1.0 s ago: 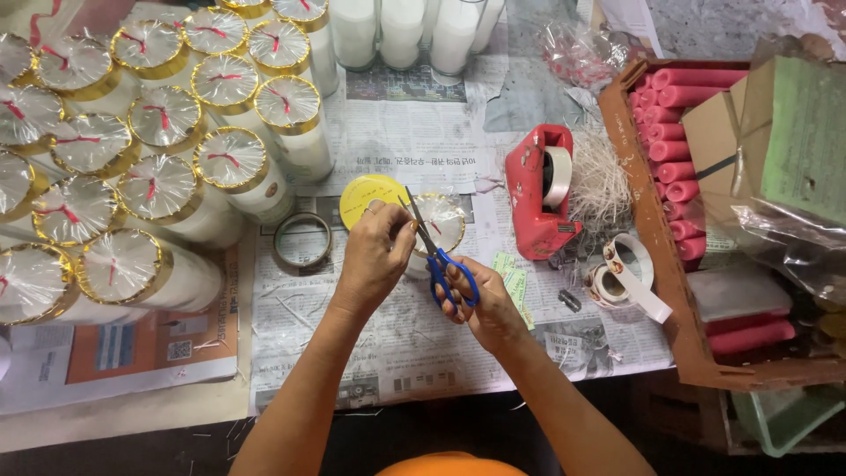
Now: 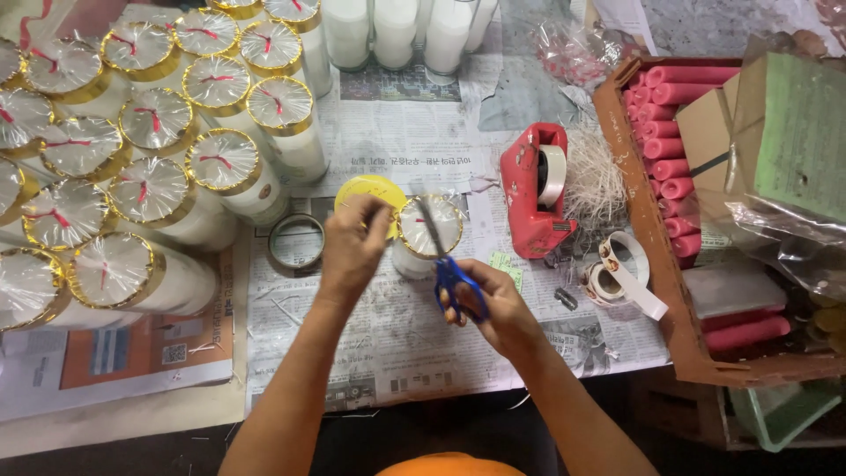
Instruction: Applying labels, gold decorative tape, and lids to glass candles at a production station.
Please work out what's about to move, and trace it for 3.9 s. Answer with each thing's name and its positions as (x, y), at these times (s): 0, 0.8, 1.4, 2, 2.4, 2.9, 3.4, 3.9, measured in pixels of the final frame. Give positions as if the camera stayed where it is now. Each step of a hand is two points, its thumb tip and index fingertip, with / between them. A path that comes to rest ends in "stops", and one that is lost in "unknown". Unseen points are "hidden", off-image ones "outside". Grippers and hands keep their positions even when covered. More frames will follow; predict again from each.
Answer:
blue-handled scissors: (446, 263) (498, 245) (470, 228) (472, 225) (466, 224) (469, 194) (441, 205) (441, 205)
white glass candle with gold rim and red wick: (426, 237) (426, 237) (426, 237) (426, 237) (426, 237) (426, 237) (426, 237) (333, 248)
left hand: (388, 210)/(391, 209) (432, 211)/(438, 203) (437, 206)/(432, 213) (449, 207)/(443, 212) (452, 202)/(448, 210) (361, 325)/(369, 323) outside/(216, 458) (282, 418)/(267, 412)
right hand: (462, 283)/(446, 272) (516, 285)/(514, 240) (486, 254)/(478, 214) (487, 245)/(472, 210) (480, 246)/(470, 214) (480, 212)/(482, 199) (432, 277)/(454, 183) (318, 279)/(337, 189)

